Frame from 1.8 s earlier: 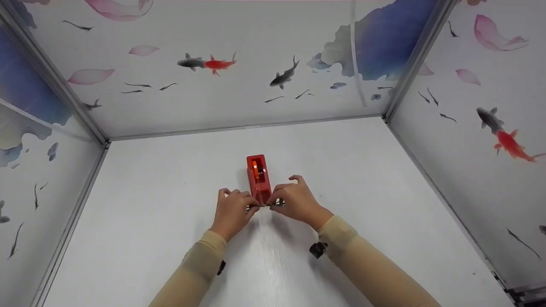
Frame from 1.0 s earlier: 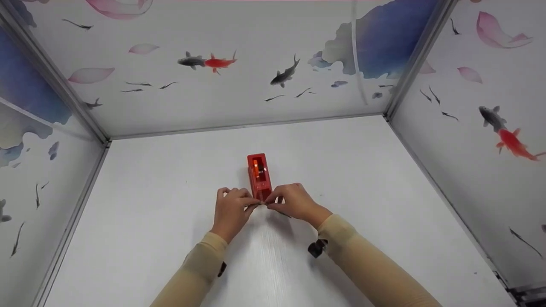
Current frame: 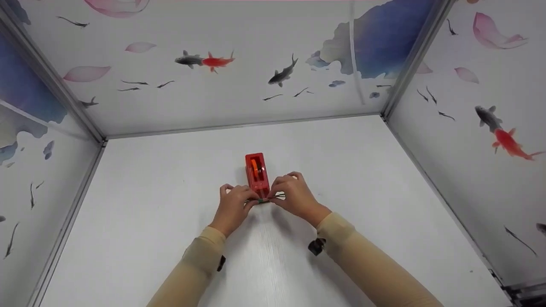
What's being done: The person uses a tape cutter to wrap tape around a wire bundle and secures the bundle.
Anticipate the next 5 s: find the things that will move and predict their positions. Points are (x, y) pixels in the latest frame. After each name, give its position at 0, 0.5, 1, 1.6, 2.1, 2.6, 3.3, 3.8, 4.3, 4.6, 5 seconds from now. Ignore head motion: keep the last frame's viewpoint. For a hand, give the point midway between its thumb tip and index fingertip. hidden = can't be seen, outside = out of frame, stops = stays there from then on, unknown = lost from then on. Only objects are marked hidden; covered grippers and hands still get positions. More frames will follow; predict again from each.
left hand: (264, 201) (262, 199) (264, 199) (262, 197) (262, 200) (260, 187) (268, 188) (265, 187) (261, 206) (264, 204) (266, 203)

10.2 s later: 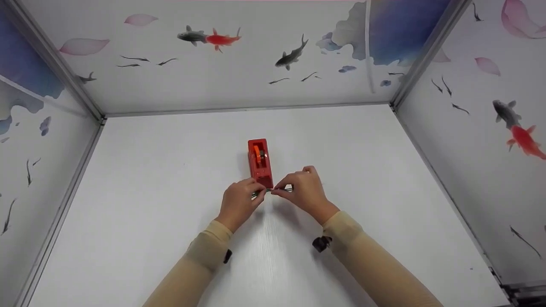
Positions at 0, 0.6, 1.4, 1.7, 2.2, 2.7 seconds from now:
thin green wire bundle: (269, 190) (267, 192) (268, 190) (267, 192) (265, 205) (265, 212)
left hand: (270, 192) (269, 192) (266, 190) (263, 192) (259, 203) (257, 211)
right hand: (278, 190) (275, 192) (278, 196) (279, 196) (279, 207) (280, 210)

